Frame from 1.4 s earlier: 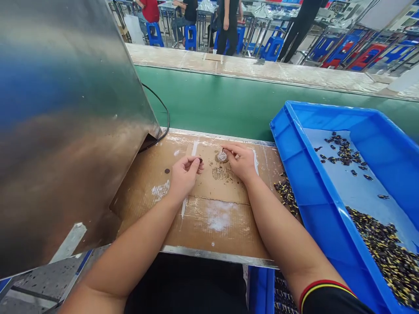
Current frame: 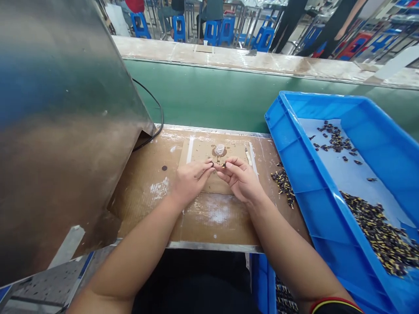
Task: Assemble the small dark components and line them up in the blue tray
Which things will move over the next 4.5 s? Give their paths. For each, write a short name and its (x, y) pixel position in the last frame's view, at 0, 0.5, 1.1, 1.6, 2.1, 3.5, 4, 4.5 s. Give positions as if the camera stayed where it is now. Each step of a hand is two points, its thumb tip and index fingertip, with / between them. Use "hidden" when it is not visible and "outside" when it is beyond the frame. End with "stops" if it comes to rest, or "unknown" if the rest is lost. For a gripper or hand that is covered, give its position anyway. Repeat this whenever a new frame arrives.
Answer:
small black and yellow component: (224, 165) (219, 167) (217, 167) (219, 166) (223, 161) outside outside hidden
small dark round cap: (212, 164) (208, 161) (213, 166) (217, 165) (222, 161) hidden hidden hidden
left hand: (213, 171)/(215, 166) (209, 161)/(205, 163) (214, 165)/(210, 165) (217, 170)/(215, 164) (220, 172)/(220, 161) unknown
right hand: (226, 163)/(228, 162) (222, 173)/(222, 164) (220, 173)/(218, 167) (223, 171)/(219, 168) (226, 168)/(226, 161) outside outside outside

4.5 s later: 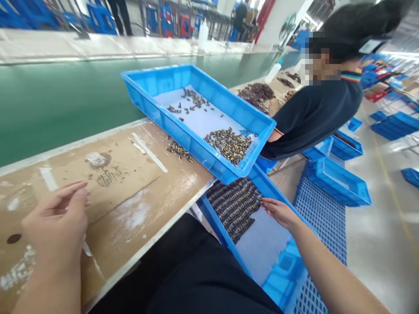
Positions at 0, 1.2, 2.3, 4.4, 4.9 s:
right hand: (261, 203)/(262, 200) (205, 145)/(204, 140) (41, 143)/(58, 137) unknown

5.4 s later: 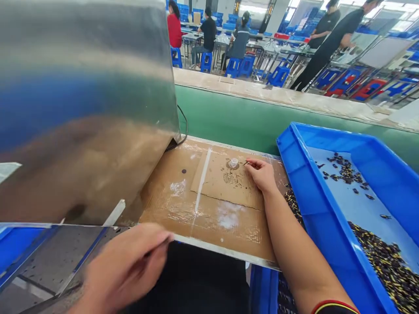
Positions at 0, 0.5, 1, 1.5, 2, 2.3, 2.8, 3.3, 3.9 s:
small black and yellow component: (245, 163) (248, 159) (247, 154) (236, 155) (240, 154) (252, 156) (242, 167) (234, 170) (234, 170)
small dark round cap: hidden (233, 171) (226, 166) (226, 165) (226, 166) (225, 164) (225, 165) (229, 166) (232, 168)
left hand: (163, 236)/(165, 232) (237, 175)/(232, 171) (228, 167)/(225, 167) (227, 166)/(226, 167) (227, 164)/(224, 168) (227, 163)/(224, 165) (226, 163)/(222, 166) (230, 166)/(226, 167) (232, 168)/(230, 168)
right hand: (246, 165)/(246, 161) (251, 160)/(246, 156) (248, 157)/(246, 153) (239, 156)/(235, 154) (242, 155)/(239, 153) (255, 155)/(253, 151) (244, 168)/(242, 167) (236, 178)/(236, 171) (237, 177)/(236, 171)

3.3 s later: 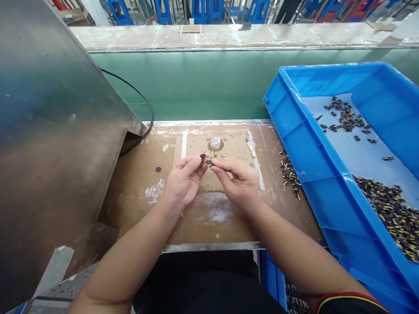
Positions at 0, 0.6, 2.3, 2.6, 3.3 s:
small black and yellow component: (209, 162) (209, 162) outside outside hidden
right hand: (215, 170)/(211, 163) (215, 169)/(211, 163) outside outside outside

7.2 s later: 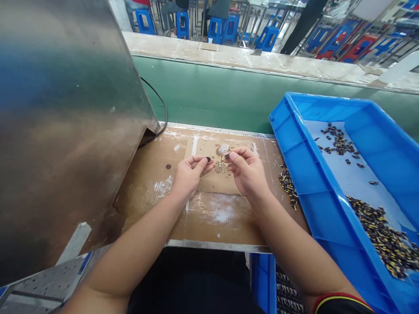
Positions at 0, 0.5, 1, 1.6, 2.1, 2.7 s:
small black and yellow component: (227, 156) (223, 165) (224, 164) (220, 165) (218, 165) (228, 156)
small dark round cap: (208, 159) (213, 162) (209, 159) (214, 162) (217, 164) (227, 156)
left hand: (210, 158)/(206, 160) (217, 166)/(213, 164) (210, 159)/(208, 160) (217, 164)/(213, 162) (215, 167)/(215, 163) (216, 164)/(215, 156)
right hand: (230, 153)/(232, 154) (227, 162)/(228, 163) (227, 166)/(227, 161) (223, 171)/(221, 167) (223, 170)/(219, 169) (233, 160)/(233, 154)

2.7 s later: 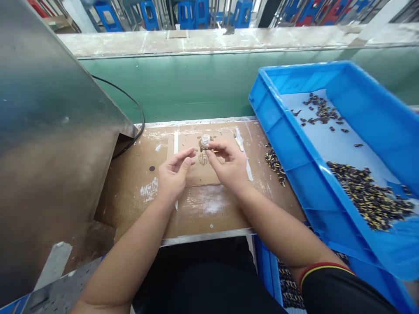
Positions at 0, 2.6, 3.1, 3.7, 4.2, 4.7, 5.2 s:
small black and yellow component: (204, 147) (331, 299) hidden hidden hidden hidden hidden
small black and yellow component: hidden hidden hidden hidden (293, 187) (227, 205) (224, 204)
right hand: (209, 150)/(209, 144) (325, 293)/(331, 297) outside (298, 134)/(305, 130) (295, 196)/(289, 182) (228, 209)/(228, 201) (227, 208)/(225, 202)

